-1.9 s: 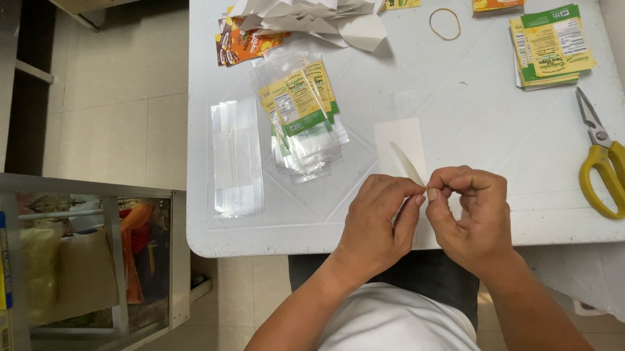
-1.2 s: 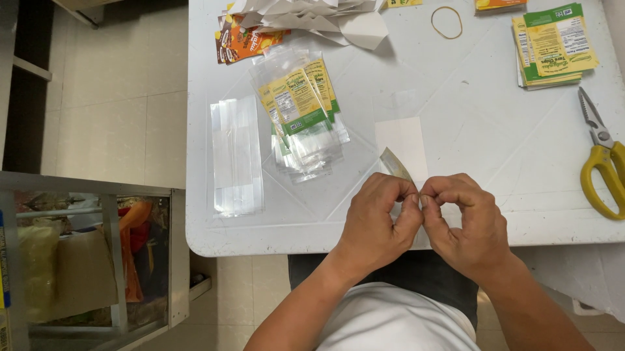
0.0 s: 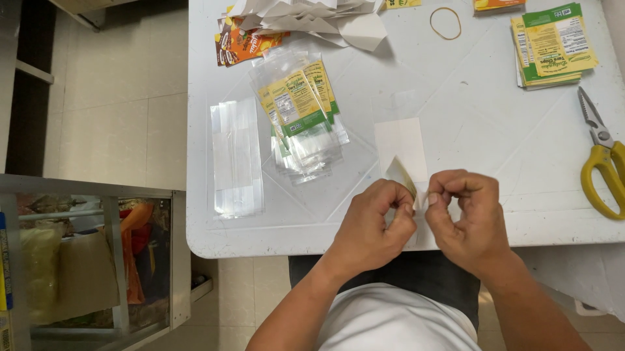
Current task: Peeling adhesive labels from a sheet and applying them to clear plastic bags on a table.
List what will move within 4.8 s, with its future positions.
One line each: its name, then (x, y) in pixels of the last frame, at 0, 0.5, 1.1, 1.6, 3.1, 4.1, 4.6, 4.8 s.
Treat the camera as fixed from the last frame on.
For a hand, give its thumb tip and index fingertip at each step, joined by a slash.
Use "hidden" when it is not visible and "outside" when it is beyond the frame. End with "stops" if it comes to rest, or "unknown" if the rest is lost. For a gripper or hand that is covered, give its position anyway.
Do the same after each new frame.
yellow-green taro chips label: (401, 180) (396, 200) (409, 182) (401, 151) stops
left hand: (407, 207)/(406, 214) (388, 195)/(391, 199) (401, 171)/(399, 161) (385, 157)/(376, 113) (399, 162)/(387, 137) stops
right hand: (434, 195)/(447, 186) (417, 228)/(397, 194) (421, 180)/(417, 182) (421, 160)/(429, 157) (421, 156)/(434, 160) (421, 157)/(433, 160) (422, 150)/(434, 153) (408, 135)/(430, 122)

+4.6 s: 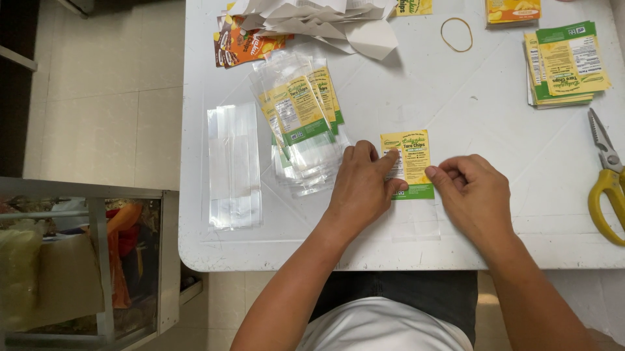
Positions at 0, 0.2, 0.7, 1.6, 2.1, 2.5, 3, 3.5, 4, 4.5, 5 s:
yellow-green taro chips label: (407, 164) (408, 163) (409, 165) (414, 148) (411, 165) (409, 166) (403, 204) (368, 118) (299, 116) stops
clear plastic bag: (408, 173) (408, 173) (408, 173) (408, 173) (408, 173) (409, 175) (405, 211) (375, 129) (301, 126) stops
white backing paper: hidden hidden hidden (390, 154) (389, 217) (362, 256) outside outside stops
clear plastic bag: (234, 166) (234, 166) (234, 166) (234, 166) (234, 166) (234, 166) (234, 166) (228, 170) (201, 172) (224, 159) (401, 165)
yellow-green taro chips label: (572, 59) (572, 59) (572, 59) (572, 59) (572, 59) (572, 59) (572, 59) (572, 59) (572, 59) (577, 58) outside
left hand: (405, 178)/(394, 152) (405, 179)/(396, 152) (406, 179)/(395, 152) (403, 150)/(377, 102) (369, 232)/(361, 198) (338, 256)/(315, 251) (294, 15)/outside (234, 191)/(187, 170) (214, 200)/(171, 177) (218, 188)/(206, 170) (396, 197)/(386, 174)
right hand: (430, 168)/(442, 171) (417, 153)/(440, 140) (413, 135)/(417, 136) (417, 141)/(414, 139) (397, 170)/(413, 138) (392, 193)/(409, 158) (394, 275)/(397, 232) (404, 178)/(394, 151) (374, 161)/(381, 138) (581, 69)/(621, 58) outside

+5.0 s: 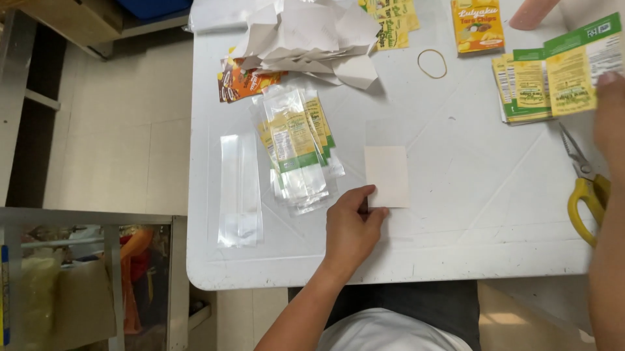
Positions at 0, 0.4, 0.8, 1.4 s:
yellow-green taro chips label: (605, 54) (475, 175) (430, 235) (377, 229)
yellow-green taro chips label: (568, 76) (535, 77) stops
left hand: (384, 209)/(374, 188) (390, 221)/(380, 202) (412, 224)/(413, 209) (398, 223)/(375, 227)
right hand: (608, 76)/(601, 97) (499, 181)/(508, 173) (433, 221)/(430, 204) (412, 234)/(413, 219)

